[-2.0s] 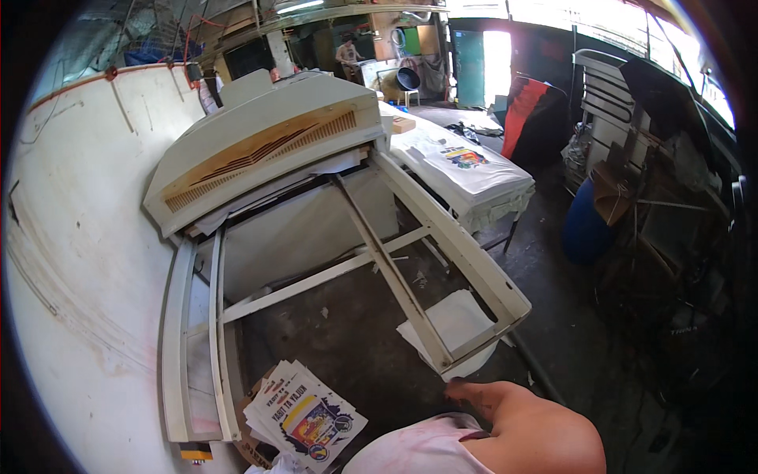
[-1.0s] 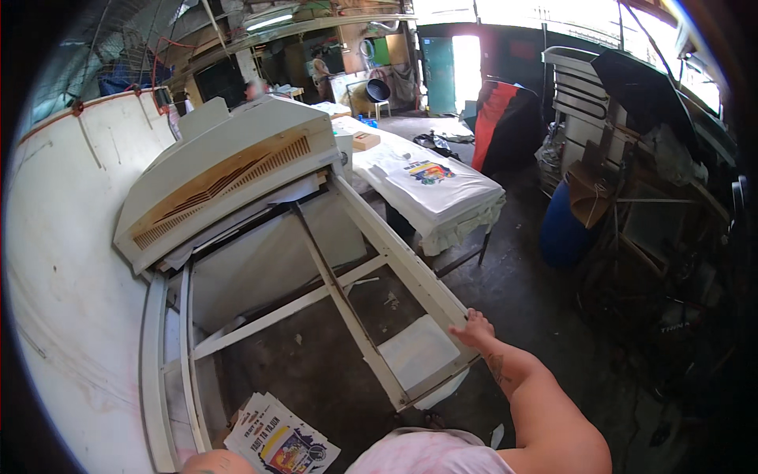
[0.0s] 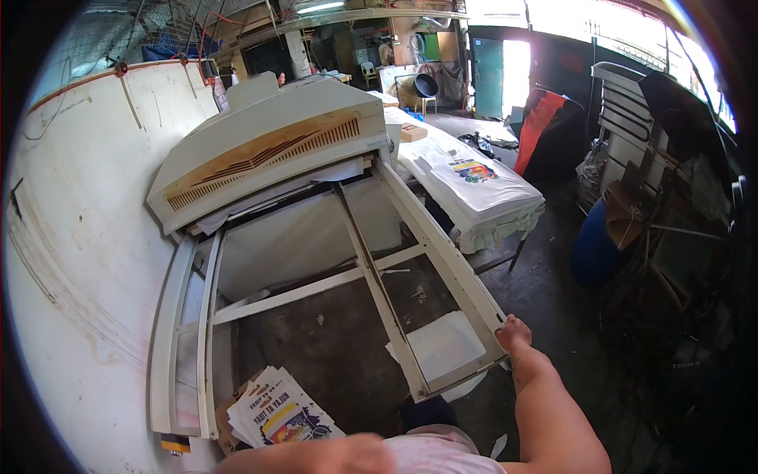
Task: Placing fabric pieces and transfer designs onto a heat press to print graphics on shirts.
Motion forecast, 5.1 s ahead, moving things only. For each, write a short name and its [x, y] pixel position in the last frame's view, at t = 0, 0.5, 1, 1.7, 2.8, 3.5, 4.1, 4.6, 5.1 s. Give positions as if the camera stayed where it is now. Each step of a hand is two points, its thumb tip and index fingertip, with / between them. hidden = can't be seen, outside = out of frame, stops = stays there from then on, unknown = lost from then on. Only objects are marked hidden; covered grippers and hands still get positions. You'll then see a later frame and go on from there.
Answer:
left hand: outside [448, 439]/[437, 444] [451, 458]/[444, 463] [419, 442]/[426, 431] [402, 458]/[414, 444] [464, 465]/[471, 467] [459, 448]/[463, 449] [448, 453]/[452, 451] [463, 451]/[451, 449]

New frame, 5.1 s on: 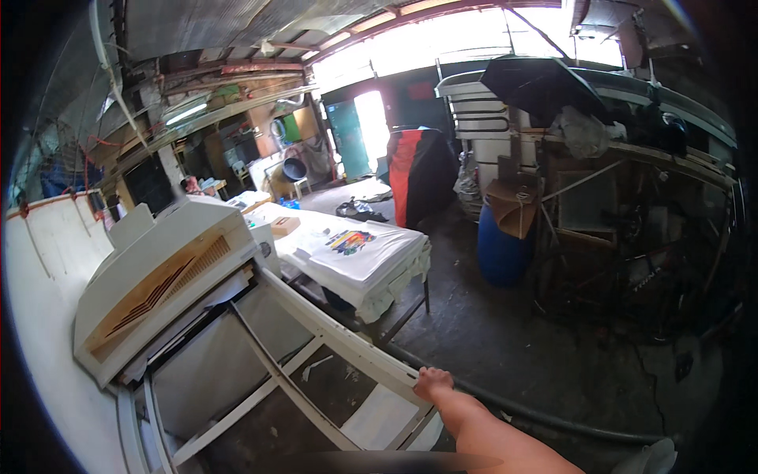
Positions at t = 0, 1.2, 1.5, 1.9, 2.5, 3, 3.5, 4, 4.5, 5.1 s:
left hand: outside outside outside outside outside [399, 460]/[396, 453] stops

